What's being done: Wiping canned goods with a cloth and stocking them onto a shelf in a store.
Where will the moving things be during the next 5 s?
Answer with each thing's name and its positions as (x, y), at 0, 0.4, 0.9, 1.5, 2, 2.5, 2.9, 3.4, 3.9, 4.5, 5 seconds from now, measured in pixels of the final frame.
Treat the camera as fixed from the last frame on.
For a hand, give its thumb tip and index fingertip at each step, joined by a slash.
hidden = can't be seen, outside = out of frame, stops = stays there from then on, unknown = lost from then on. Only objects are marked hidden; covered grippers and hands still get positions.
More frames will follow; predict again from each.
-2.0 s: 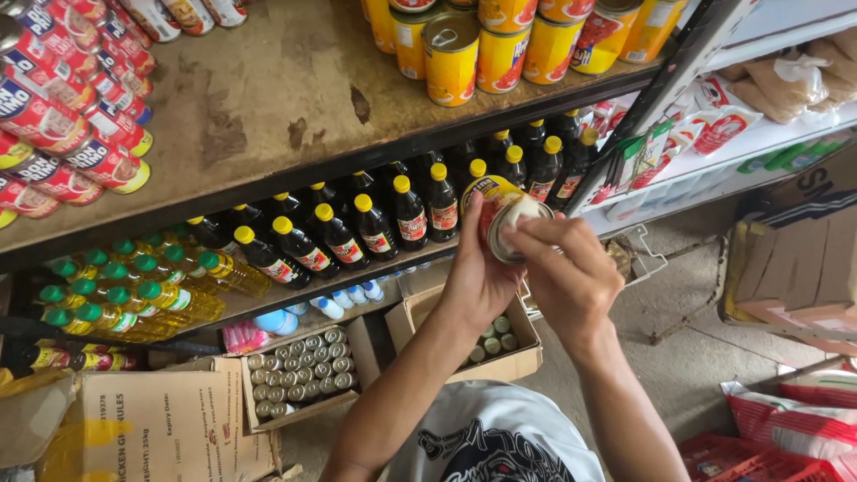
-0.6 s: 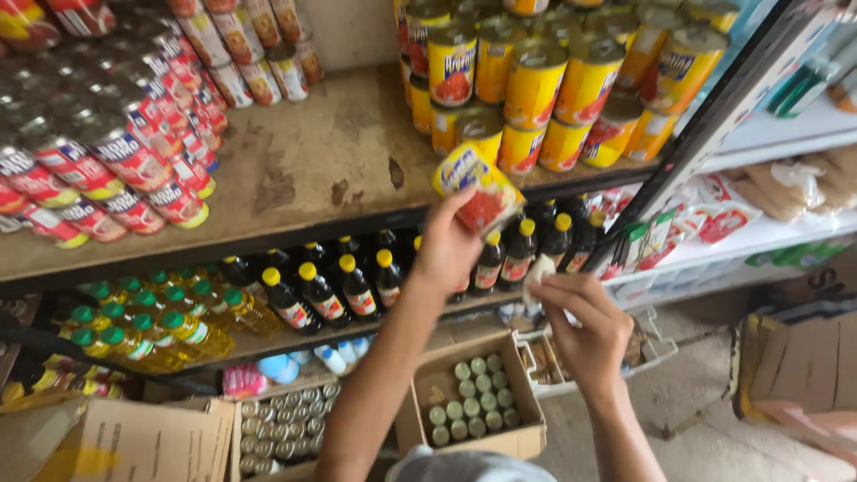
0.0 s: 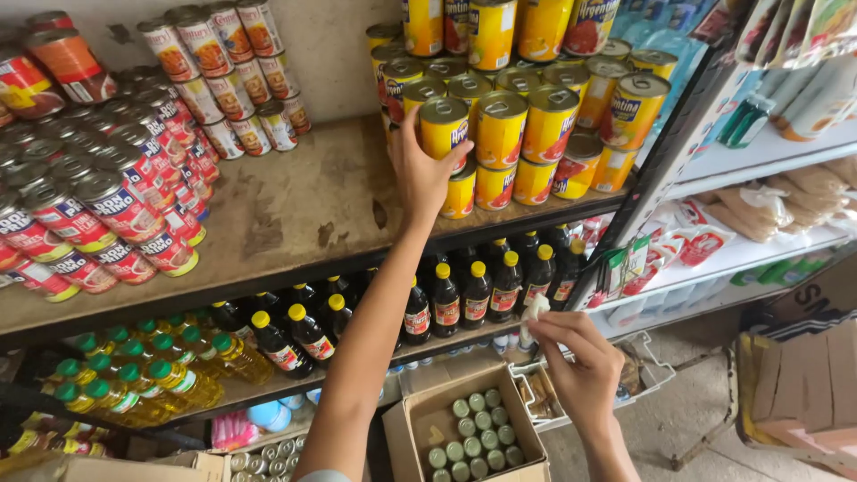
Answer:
yellow Argentina corned beef can: (445, 131) (457, 133) (465, 156) stops
small white cloth: (534, 312) (533, 310) (513, 308) (468, 368) (474, 392) (472, 419) (468, 425) (482, 416) (440, 385) (465, 375) (499, 351)
yellow Argentina corned beef can: hidden hidden hidden hidden hidden hidden (442, 474) (445, 428) (441, 393) (456, 347) (501, 361)
left hand: (467, 146)/(419, 108) (456, 160)/(428, 129) (439, 186)/(410, 161) (463, 377)/(468, 353) (446, 407)/(445, 391) (445, 452)/(442, 441) (450, 460)/(447, 443) (451, 440)/(448, 415) (424, 379)/(436, 360) (416, 303)/(455, 285) (494, 340)/(501, 318)
right hand: (531, 332)/(529, 327) (531, 329)/(528, 323) (517, 325)/(515, 316) (468, 372)/(473, 348) (473, 395)/(476, 382) (472, 421)/(475, 412) (469, 428)/(472, 419) (482, 420)/(485, 408) (449, 407)/(436, 395) (416, 473)/(453, 387) (464, 472)/(489, 361)

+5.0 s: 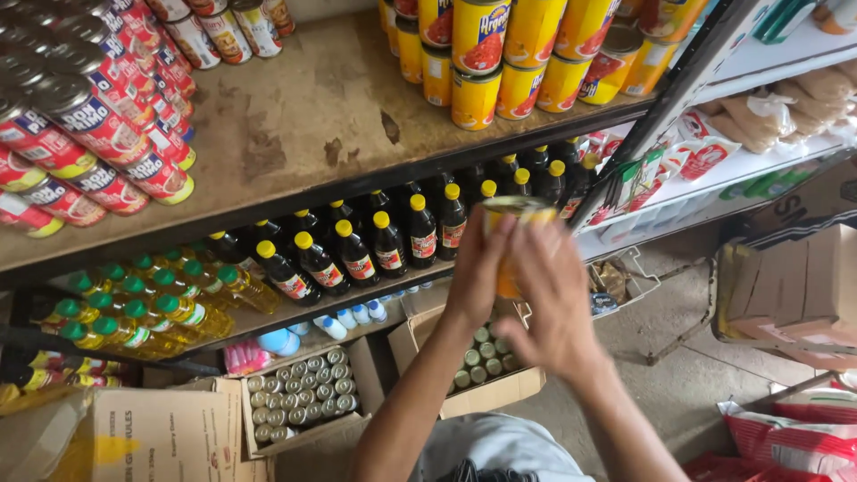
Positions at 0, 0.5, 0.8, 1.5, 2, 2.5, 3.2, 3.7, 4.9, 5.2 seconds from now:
small white cloth: (521, 223) (556, 197) (520, 254) (514, 251) (505, 260) (497, 272) (508, 270) (535, 243) (547, 248) (516, 289)
yellow Argentina corned beef can: (517, 241) (529, 250) (509, 224) (503, 216) (518, 219) (512, 222) (519, 227) (521, 241) (526, 260) (514, 243)
left hand: (512, 219)/(516, 203) (564, 235)/(519, 204) (505, 205)/(509, 192) (482, 198)/(503, 181) (517, 211)/(505, 197) (501, 220)/(497, 203) (504, 222)/(518, 201) (520, 232)/(523, 203) (530, 245)/(519, 210) (495, 238)/(504, 236)
right hand: (488, 332)/(510, 236) (523, 319)/(547, 212) (495, 345)/(512, 265) (483, 341)/(500, 270) (484, 338)/(491, 282) (504, 284)/(501, 265) (523, 269)/(511, 276) (563, 238)/(549, 251) (526, 335)/(549, 243) (517, 370)/(522, 289)

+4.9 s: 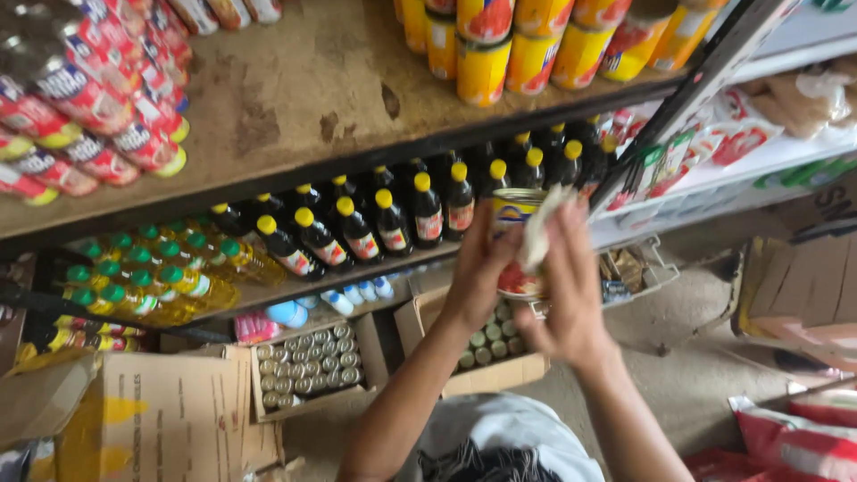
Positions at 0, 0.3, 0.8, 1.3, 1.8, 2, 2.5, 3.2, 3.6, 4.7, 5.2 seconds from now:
small white cloth: (540, 230) (505, 273) (535, 211) (512, 255) (514, 253) (543, 212) (512, 249) (531, 239) (526, 244) (567, 214) (563, 223)
yellow Argentina corned beef can: (518, 242) (505, 224) (513, 227) (518, 209) (510, 213) (523, 225) (515, 199) (510, 203) (513, 202) (528, 224) (539, 235)
left hand: (522, 227)/(515, 188) (483, 218)/(495, 215) (513, 219)/(507, 179) (475, 203)/(511, 209) (514, 202)/(510, 172) (513, 204)/(525, 184) (479, 193)/(507, 180) (493, 192)/(501, 166) (506, 192)/(503, 167) (547, 226)/(541, 186) (570, 262)/(557, 186)
right hand: (511, 321)/(542, 225) (501, 357)/(511, 273) (512, 308)/(539, 210) (494, 329)/(513, 263) (501, 319)/(514, 254) (522, 298)/(544, 220) (493, 321)/(511, 257) (507, 311)/(537, 240) (504, 310)/(530, 245) (556, 285)/(567, 210) (585, 231)/(571, 228)

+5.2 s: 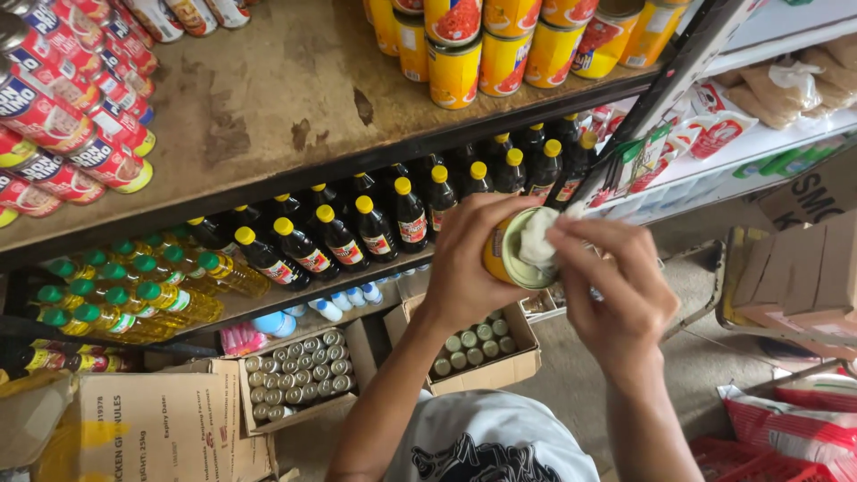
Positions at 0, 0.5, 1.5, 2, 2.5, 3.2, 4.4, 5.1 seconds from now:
small white cloth: (541, 236) (484, 265) (530, 238) (500, 262) (502, 259) (499, 259) (501, 233) (526, 231)
yellow Argentina corned beef can: (518, 248) (494, 237) (500, 249) (496, 243) (494, 255) (511, 234) (487, 235) (486, 211)
left hand: (550, 273)/(534, 199) (507, 247)/(498, 198) (528, 246)/(512, 202) (522, 257)/(500, 202) (517, 263)/(502, 213) (529, 243)/(514, 197) (511, 251)/(496, 194) (470, 191)/(494, 195)
right hand: (564, 243)/(549, 241) (518, 265)/(489, 262) (540, 249)/(548, 248) (512, 263)/(510, 264) (522, 266)/(507, 268) (515, 273)/(507, 276) (520, 233)/(522, 236) (536, 232)/(543, 229)

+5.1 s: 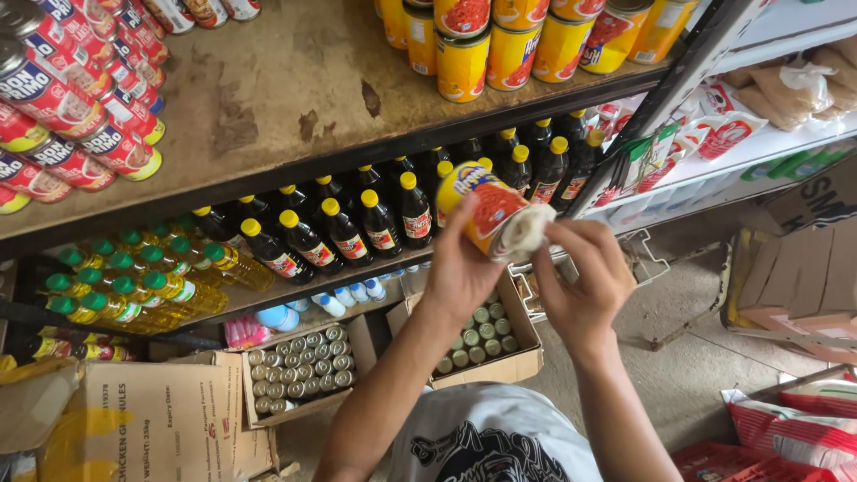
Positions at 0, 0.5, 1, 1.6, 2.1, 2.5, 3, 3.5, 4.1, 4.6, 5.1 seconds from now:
small white cloth: (528, 230) (519, 224) (503, 231) (501, 243) (438, 203) (375, 130) (359, 123) (360, 126) (358, 119) (355, 119) (454, 124)
yellow Argentina corned beef can: (489, 210) (488, 223) (465, 217) (465, 219) (385, 163) outside outside outside outside outside hidden
left hand: (473, 190)/(496, 195) (482, 201)/(504, 210) (462, 203)/(476, 208) (459, 194)/(482, 204) (408, 170)/(383, 134) (360, 3)/outside outside outside outside outside (424, 111)/(427, 83)
right hand: (538, 232)/(545, 229) (533, 228)/(517, 239) (518, 228)/(502, 244) (513, 247)/(498, 258) (447, 215)/(444, 209) (382, 141)/(380, 138) (366, 130)/(362, 129) (362, 128)/(366, 130) (364, 124)/(363, 126) (358, 124)/(363, 125) (456, 128)/(462, 118)

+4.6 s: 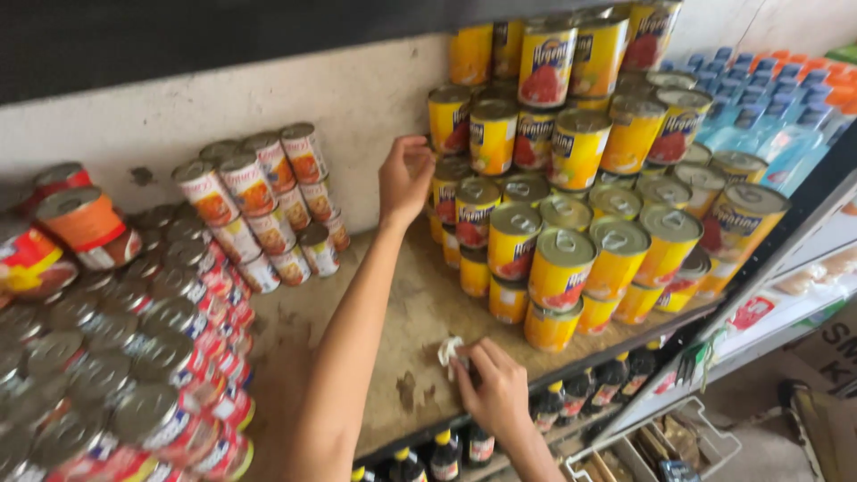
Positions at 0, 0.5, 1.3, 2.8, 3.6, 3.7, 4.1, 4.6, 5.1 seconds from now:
small white cloth: (450, 352) (564, 359) outside outside outside outside outside outside outside
yellow Argentina corned beef can: hidden hidden hidden outside (566, 478) (557, 473) outside outside outside
left hand: (431, 158)/(426, 141) (543, 361)/(538, 330) outside (542, 478)/(543, 462) (564, 470)/(554, 434) (557, 469)/(534, 426) (560, 481)/(525, 427) outside outside/(565, 478)
right hand: (455, 359)/(458, 357) (567, 363)/(572, 353) outside outside outside outside outside outside outside

